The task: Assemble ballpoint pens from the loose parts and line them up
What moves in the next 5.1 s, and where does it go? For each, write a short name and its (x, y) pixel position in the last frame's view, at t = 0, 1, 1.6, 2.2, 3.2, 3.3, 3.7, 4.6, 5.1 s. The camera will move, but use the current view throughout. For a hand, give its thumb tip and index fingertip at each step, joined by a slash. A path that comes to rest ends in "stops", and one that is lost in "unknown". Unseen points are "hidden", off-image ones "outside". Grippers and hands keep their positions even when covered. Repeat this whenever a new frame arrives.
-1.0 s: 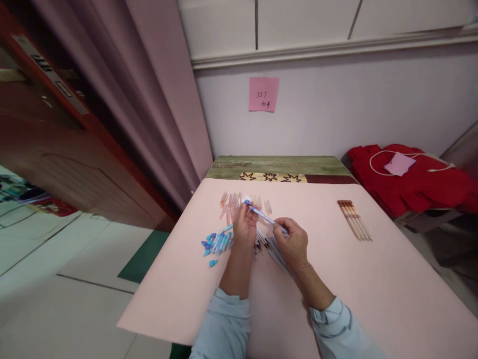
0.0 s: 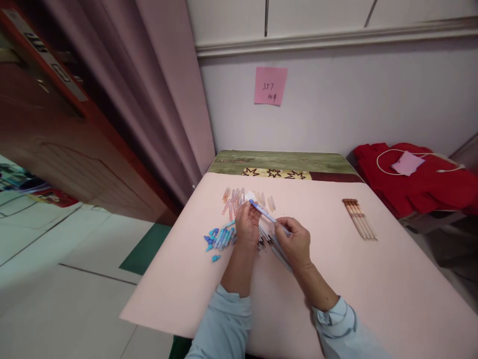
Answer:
right hand: (279, 224)/(276, 224) (272, 229)/(269, 228) (270, 229)/(268, 227) (271, 227)/(267, 228) (270, 229)/(267, 230) (270, 230)/(267, 230) (270, 230)/(268, 230) (271, 229)/(268, 229) (273, 227)/(269, 227)

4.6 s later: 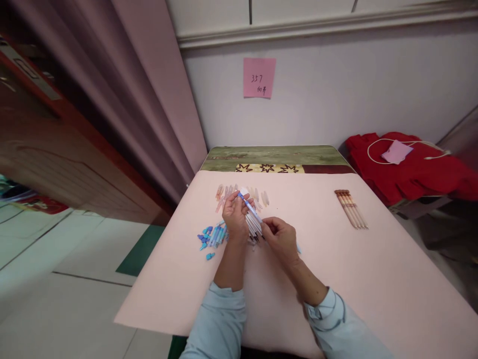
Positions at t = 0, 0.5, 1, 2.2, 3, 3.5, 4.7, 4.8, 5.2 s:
blue ballpoint pen: (254, 212) (257, 213) (256, 213) (256, 214) (343, 198) (337, 201) (342, 209) stops
blue pen cap: (242, 197) (247, 198) (247, 196) (244, 195) (337, 186) (333, 190) (335, 194) stops
left hand: (240, 196)/(238, 194) (245, 197)/(244, 194) (247, 197)/(244, 194) (250, 198)/(240, 189) (237, 245)/(236, 237) (244, 247)/(243, 240) unknown
right hand: (263, 225)/(261, 225) (265, 223)/(262, 223) (264, 223)/(261, 224) (263, 226)/(263, 224) (350, 215)/(350, 215) (347, 213)/(346, 214) (298, 217)/(295, 218) (300, 216)/(296, 217) (303, 217)/(300, 216)

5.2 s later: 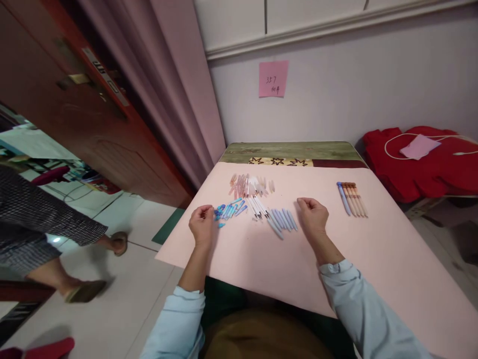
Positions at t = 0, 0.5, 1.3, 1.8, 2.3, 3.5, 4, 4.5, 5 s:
light blue pen barrel: hidden hidden hidden (237, 219) (229, 218) (223, 218) (223, 217) (227, 218) (238, 223)
left hand: (213, 209)/(213, 208) (238, 212)/(240, 212) (242, 206)/(243, 205) (237, 220)/(237, 212) (226, 216)/(228, 214) (221, 216)/(221, 211) (222, 216)/(222, 210) (225, 216)/(225, 213) (235, 225)/(236, 219)
right hand: (300, 199)/(299, 201) (300, 200)/(300, 201) (300, 198)/(298, 200) (300, 202)/(299, 202) (268, 222)/(267, 223) (257, 219)/(256, 220) (244, 217)/(245, 218) (246, 215)/(247, 215) (244, 231)/(246, 228)

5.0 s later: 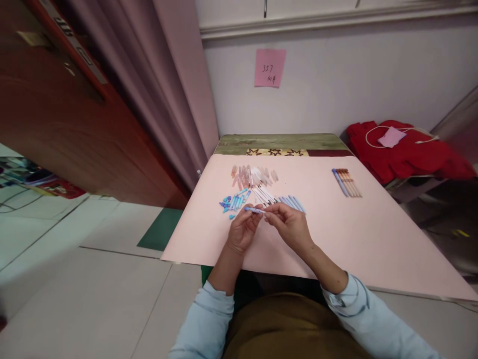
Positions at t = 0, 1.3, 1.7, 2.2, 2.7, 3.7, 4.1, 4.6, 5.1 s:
right hand: (268, 215)/(267, 212) (270, 217)/(269, 216) (266, 217)/(265, 217) (284, 210)/(284, 214) (294, 214)/(291, 215) (266, 207)/(267, 209) (270, 206)/(270, 208) (275, 202)/(273, 205) (275, 204)/(274, 208)

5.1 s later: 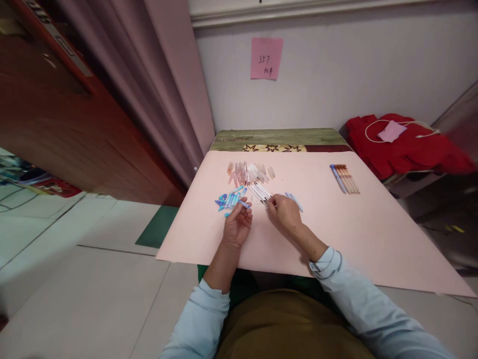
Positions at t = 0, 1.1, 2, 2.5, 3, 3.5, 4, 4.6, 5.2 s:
right hand: (271, 203)/(270, 206) (268, 198)/(265, 199) (265, 199)/(265, 199) (257, 203)/(257, 201) (251, 207)/(249, 208) (251, 208)/(248, 208) (256, 209)/(256, 207) (285, 206)/(283, 208) (277, 208)/(273, 209)

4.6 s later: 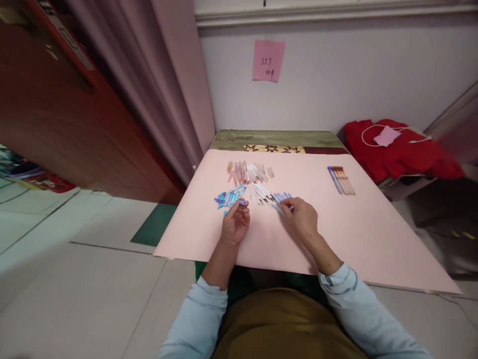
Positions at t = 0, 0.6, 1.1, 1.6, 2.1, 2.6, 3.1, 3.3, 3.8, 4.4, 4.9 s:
light blue pen barrel: (243, 202) (242, 202) (243, 202) (243, 203) (247, 205) (245, 205) (243, 205) (244, 205) (249, 205) (262, 210) (257, 198)
left hand: (238, 203)/(241, 201) (237, 202)/(242, 202) (237, 202)/(243, 202) (238, 202)/(243, 202) (242, 202)/(246, 204) (243, 202)/(246, 206) (238, 202)/(242, 206) (239, 203)/(243, 205) (243, 204)/(247, 204) (260, 206)/(265, 207) (256, 195)/(262, 196)
right hand: (284, 205)/(281, 206) (276, 207)/(272, 208) (270, 205)/(268, 206) (268, 200)/(266, 200) (257, 205)/(251, 203) (251, 207)/(247, 205) (288, 200)/(286, 200) (297, 209)/(295, 210) (294, 211)/(292, 212) (310, 208)/(309, 211) (313, 210)/(314, 219)

